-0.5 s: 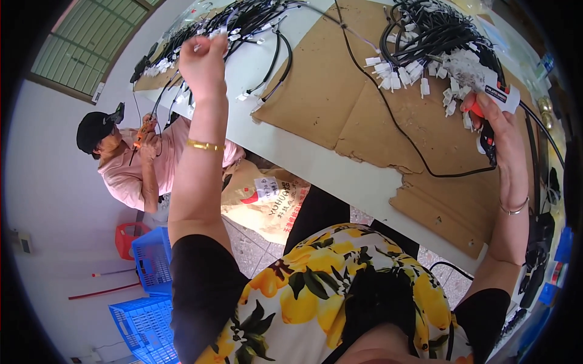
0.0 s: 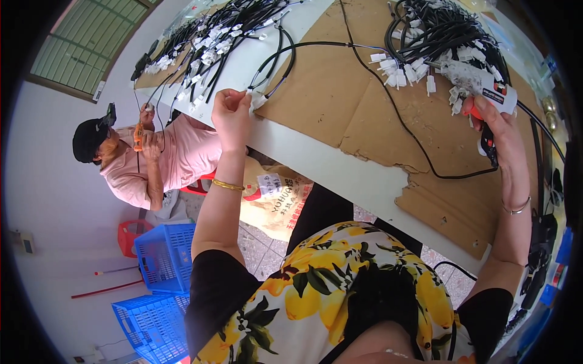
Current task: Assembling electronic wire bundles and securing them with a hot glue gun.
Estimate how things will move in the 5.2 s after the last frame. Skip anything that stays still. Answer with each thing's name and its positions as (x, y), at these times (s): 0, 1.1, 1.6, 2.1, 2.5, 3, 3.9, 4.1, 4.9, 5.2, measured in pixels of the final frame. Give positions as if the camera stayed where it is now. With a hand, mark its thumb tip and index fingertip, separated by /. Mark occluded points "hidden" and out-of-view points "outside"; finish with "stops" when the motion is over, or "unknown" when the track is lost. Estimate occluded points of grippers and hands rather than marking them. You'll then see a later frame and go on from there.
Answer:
white hot glue gun with orange trigger: (486, 91) (490, 90) (507, 78) (501, 76) (498, 77) (496, 78) (496, 76) (505, 77) (494, 87) (485, 81)
black cable with white connector: (310, 44) (310, 47) (287, 60) (287, 55) (286, 32) (308, 38) stops
bunch of black cables with white connectors: (424, 45) (424, 45) (424, 45) (424, 45) (424, 45) (424, 45) (438, 33) (428, 43) (464, 34) (447, 48)
left hand: (247, 96)/(239, 94) (234, 94)/(233, 94) (350, 38)/(355, 30) (344, 39)/(355, 34) (324, 19)/(330, 10) (373, 35)/(366, 34) (425, 45)/(420, 42) (400, 41)/(402, 43) (449, 63)/(450, 59) (462, 80)/(468, 73)
right hand: (479, 97)/(470, 109) (481, 94)/(471, 101) (504, 79)/(490, 93) (495, 77)/(482, 93) (491, 78)/(479, 95) (489, 79)/(477, 94) (497, 83)/(482, 95) (501, 80)/(484, 91) (482, 102)/(473, 90) (465, 98)/(478, 82)

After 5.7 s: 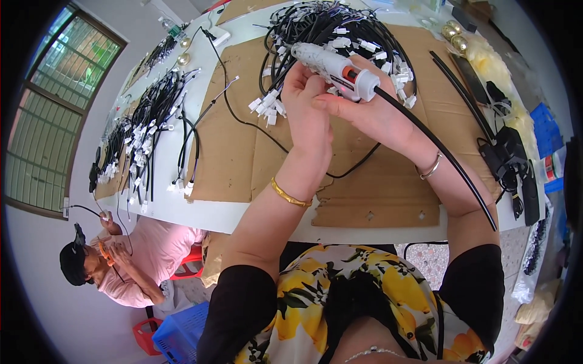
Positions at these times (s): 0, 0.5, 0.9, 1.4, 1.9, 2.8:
white hot glue gun with orange trigger: (335, 70) (339, 68) (340, 61) (348, 52) (343, 59) (320, 106)
bunch of black cables with white connectors: (281, 69) (291, 69) (288, 68) (295, 62) (293, 69) (286, 70)
left hand: (321, 73)/(320, 62) (352, 81)/(338, 69) (364, 95)/(349, 81) (282, 92)/(271, 82) (287, 90)/(294, 82) (296, 103)/(298, 91)
right hand: (320, 104)/(337, 82) (333, 85)/(345, 67) (337, 80)/(348, 65) (336, 71)/(351, 63) (333, 83)/(333, 83) (318, 135)/(307, 97)

